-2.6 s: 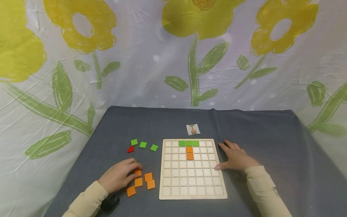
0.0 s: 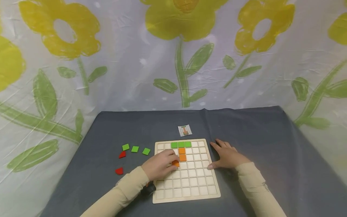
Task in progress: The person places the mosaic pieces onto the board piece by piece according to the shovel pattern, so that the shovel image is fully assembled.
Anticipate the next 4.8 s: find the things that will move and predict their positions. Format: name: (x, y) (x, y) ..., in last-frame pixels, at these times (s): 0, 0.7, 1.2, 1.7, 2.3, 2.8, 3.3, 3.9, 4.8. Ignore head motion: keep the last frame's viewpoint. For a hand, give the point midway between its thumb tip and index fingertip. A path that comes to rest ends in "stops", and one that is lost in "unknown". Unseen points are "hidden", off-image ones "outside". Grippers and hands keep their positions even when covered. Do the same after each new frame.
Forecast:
orange square tile: (176, 163) (183, 166) stops
orange square tile: (131, 187) (131, 187) (131, 187) (131, 187) (131, 187) (131, 187) (131, 187) (131, 187) (145, 179)
left hand: (175, 164) (181, 165) (182, 166) (182, 166) (159, 163) (136, 177) (132, 186) (133, 188) (146, 178)

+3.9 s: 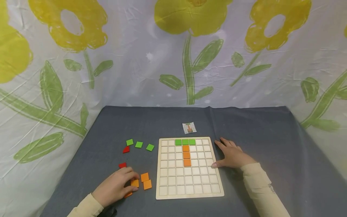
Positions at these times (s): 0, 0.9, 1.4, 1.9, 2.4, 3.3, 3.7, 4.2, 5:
orange square tile: (134, 183) (149, 175) (170, 170) (178, 171) (179, 171) stops
left hand: (136, 184) (150, 175) (170, 169) (176, 171) (179, 171) (174, 167) (149, 169) (130, 189) (130, 192)

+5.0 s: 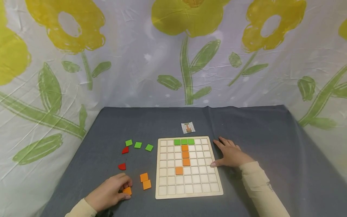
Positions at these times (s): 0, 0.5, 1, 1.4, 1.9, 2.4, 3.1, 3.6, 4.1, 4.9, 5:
orange square tile: (127, 191) (128, 186) (144, 166) (164, 161) (183, 166) (187, 171) stops
left hand: (129, 192) (131, 187) (146, 164) (164, 162) (181, 165) (186, 171) (186, 172) (187, 172) (176, 168) (143, 178) (142, 178)

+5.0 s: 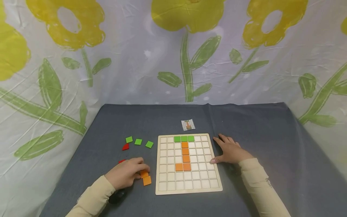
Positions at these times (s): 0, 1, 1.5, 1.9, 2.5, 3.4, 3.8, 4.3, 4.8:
orange square tile: (144, 174) (143, 172) (153, 162) (164, 158) (181, 156) (196, 167) stops
left hand: (142, 174) (142, 173) (152, 163) (162, 159) (178, 158) (191, 168) (191, 168) (189, 167) (165, 159)

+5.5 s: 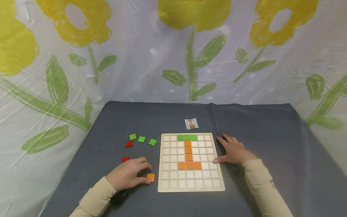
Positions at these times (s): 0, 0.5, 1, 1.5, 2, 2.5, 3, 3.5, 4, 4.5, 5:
orange square tile: (151, 178) (150, 178) (151, 170) (160, 166) (174, 168) (184, 168) (187, 174) (189, 174) stops
left hand: (147, 177) (148, 179) (149, 171) (158, 167) (171, 167) (181, 167) (184, 174) (185, 175) (186, 175) (185, 174) (182, 172)

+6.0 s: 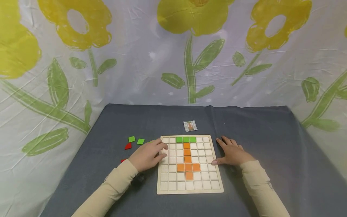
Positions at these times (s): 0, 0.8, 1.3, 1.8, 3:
green square tile: (132, 139) (131, 139) (132, 139) (132, 140) (159, 152)
left hand: (163, 152) (132, 138) (132, 139) (132, 140) (159, 152)

